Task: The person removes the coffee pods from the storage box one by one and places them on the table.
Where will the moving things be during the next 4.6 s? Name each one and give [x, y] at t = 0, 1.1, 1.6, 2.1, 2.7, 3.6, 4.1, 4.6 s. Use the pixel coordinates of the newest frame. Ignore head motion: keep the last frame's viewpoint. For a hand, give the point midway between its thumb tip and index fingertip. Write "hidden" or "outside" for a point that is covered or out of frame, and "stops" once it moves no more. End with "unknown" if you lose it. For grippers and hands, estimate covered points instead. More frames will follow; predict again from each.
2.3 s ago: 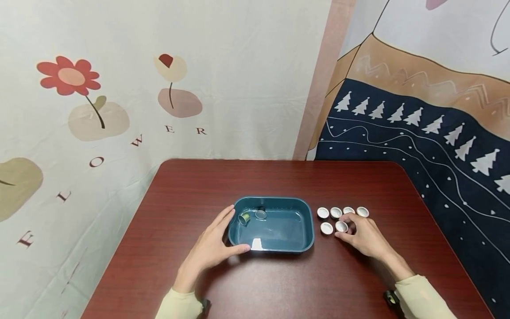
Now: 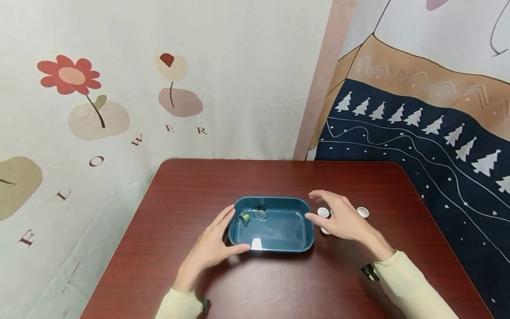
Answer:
small dark cup-shaped pod with white interior: [261, 214] [261, 214] [261, 214] [261, 214] [261, 214] [267, 221] [269, 218] [274, 212]
right hand: [301, 207] [276, 210] [265, 213] [257, 215] [253, 218] [257, 225] [259, 220] [265, 215]

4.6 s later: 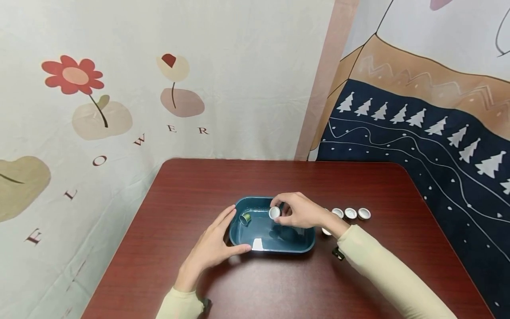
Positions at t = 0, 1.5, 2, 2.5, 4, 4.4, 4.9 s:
small dark cup-shaped pod with white interior: [275, 213] [343, 211] [359, 220] [360, 226] [355, 227] stops
right hand: [266, 215] [334, 213] [350, 222] [352, 229] [347, 229] [350, 230] [352, 223]

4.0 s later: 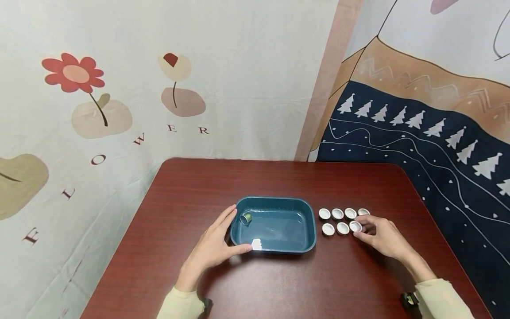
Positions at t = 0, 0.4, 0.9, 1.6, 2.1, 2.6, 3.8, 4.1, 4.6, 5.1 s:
right hand: [347, 229] [350, 230] [352, 223] [336, 215] [324, 212] [311, 208] [256, 213] [247, 214] [240, 218] [237, 221]

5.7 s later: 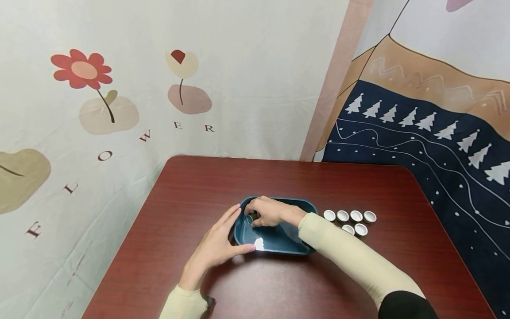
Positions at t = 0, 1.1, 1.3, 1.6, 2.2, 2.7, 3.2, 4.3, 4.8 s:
small green cup-shaped pod with white interior: [252, 217] [266, 210] [270, 210] [278, 212] [300, 208] [318, 206] [330, 207] [361, 205] [377, 211]
right hand: [240, 221] [256, 212] [261, 213] [269, 214] [292, 213] [309, 209] [321, 209] [352, 207] [369, 213]

